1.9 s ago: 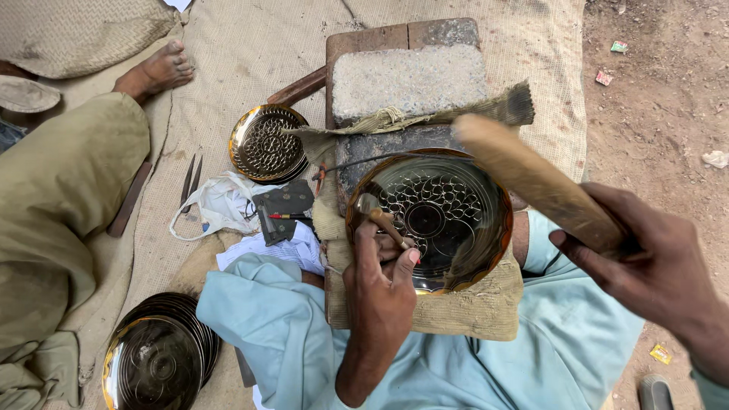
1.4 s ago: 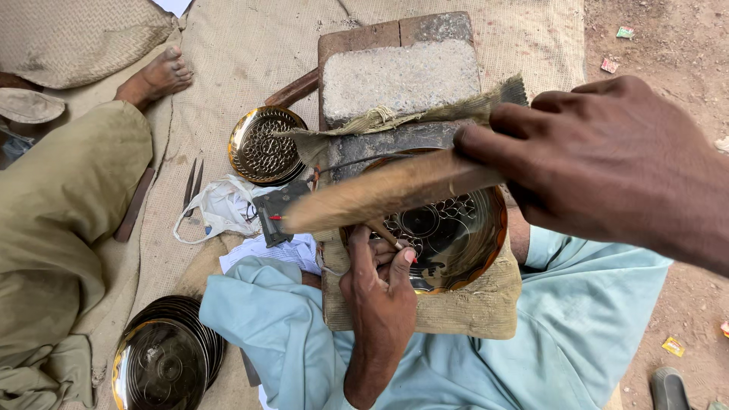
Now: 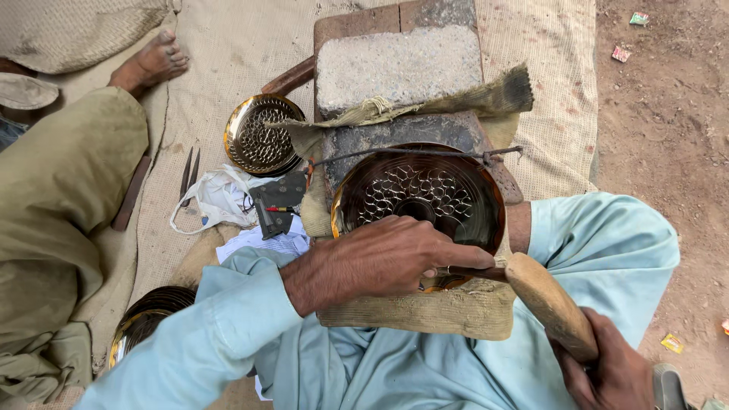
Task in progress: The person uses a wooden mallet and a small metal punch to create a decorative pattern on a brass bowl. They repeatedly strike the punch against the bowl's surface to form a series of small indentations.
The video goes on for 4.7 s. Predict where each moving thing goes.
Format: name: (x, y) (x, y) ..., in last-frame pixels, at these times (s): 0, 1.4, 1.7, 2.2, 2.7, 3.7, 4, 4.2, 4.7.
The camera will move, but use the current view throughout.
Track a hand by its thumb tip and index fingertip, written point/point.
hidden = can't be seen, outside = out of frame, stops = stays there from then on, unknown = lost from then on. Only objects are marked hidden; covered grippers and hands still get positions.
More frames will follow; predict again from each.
wooden mallet: (555, 307) (389, 102) (445, 167) (625, 220) (568, 329) (559, 272) (577, 237) (557, 206) (423, 176)
small metal punch: (476, 272) (373, 220) (394, 213) (464, 228) (488, 277) (475, 244) (448, 210) (387, 215) (384, 222)
left hand: (430, 270)/(495, 257) (410, 234)/(372, 213) (416, 234)/(384, 192) (436, 245)/(475, 203) (438, 270)/(507, 272) (437, 255)/(498, 233) (432, 232)/(452, 187) (417, 229)/(394, 206) (414, 228)/(376, 213)
right hand: (556, 337)/(584, 308) (506, 181)/(495, 128) (549, 173)/(529, 131) (599, 281)/(614, 238) (531, 343)/(562, 330) (569, 308)/(601, 279) (587, 279)/(612, 239) (584, 249)/(604, 195) (511, 169)/(484, 102)

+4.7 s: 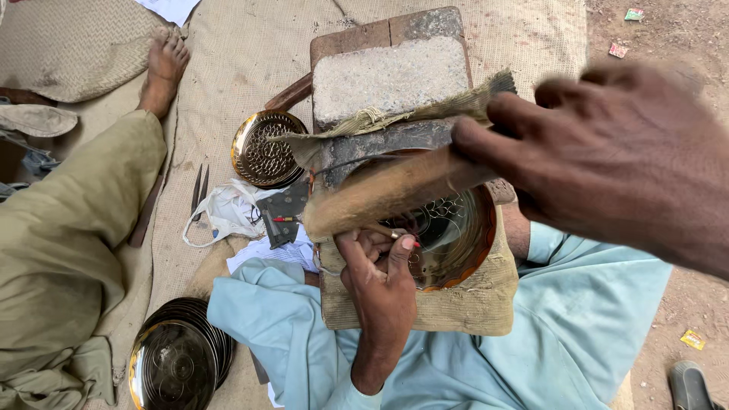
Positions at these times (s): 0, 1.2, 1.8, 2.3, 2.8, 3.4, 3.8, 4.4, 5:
wooden mallet: (416, 184) (599, 216) (597, 328) (656, 313) (555, 221) (436, 182) (387, 154) (523, 168) (557, 213)
small metal punch: (382, 230) (454, 220) (486, 271) (482, 256) (459, 226) (386, 223) (391, 207) (443, 213) (463, 224)
left hand: (411, 235)/(374, 221) (417, 242)/(454, 199) (433, 269)/(502, 259) (436, 257)/(510, 246) (422, 244)/(469, 204) (408, 228)/(376, 206) (411, 226)/(389, 193) (405, 238)/(446, 197) (415, 230)/(472, 204)
right hand: (498, 175)/(470, 112) (593, 267)/(607, 225) (550, 336)/(584, 305) (563, 319)/(603, 309) (604, 264)/(616, 219) (553, 177)/(535, 131) (522, 163)/(507, 113) (570, 228)/(572, 189) (570, 252)/(603, 233)

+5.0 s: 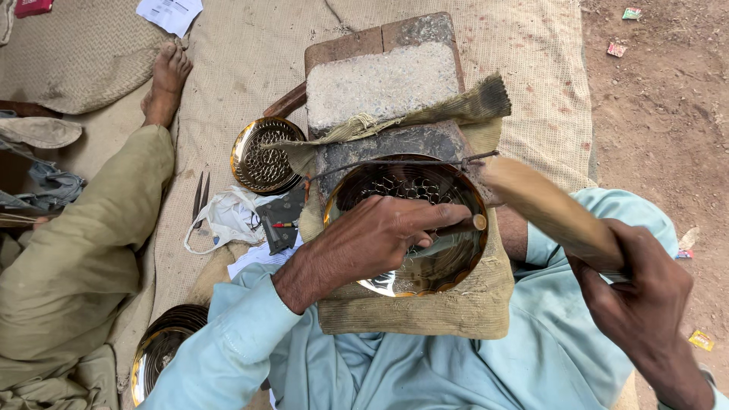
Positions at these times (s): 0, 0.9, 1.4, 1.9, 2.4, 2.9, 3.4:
wooden mallet: (556, 213) (480, 181) (498, 187) (526, 217) (534, 254) (531, 169) (390, 183)
small metal punch: (459, 227) (309, 224) (313, 176) (431, 236) (444, 247) (405, 223) (362, 238)
left hand: (411, 234)/(467, 207) (332, 254)/(303, 213) (327, 213)/(303, 164) (409, 258)/(433, 213) (418, 265)/(468, 231) (398, 250)/(403, 204) (393, 252)/(351, 223)
right hand: (569, 252)/(602, 232) (485, 233)/(503, 214) (481, 246)/(491, 222) (522, 270)/(538, 236) (557, 276)/(580, 255) (547, 227)/(559, 181) (478, 180)/(448, 127)

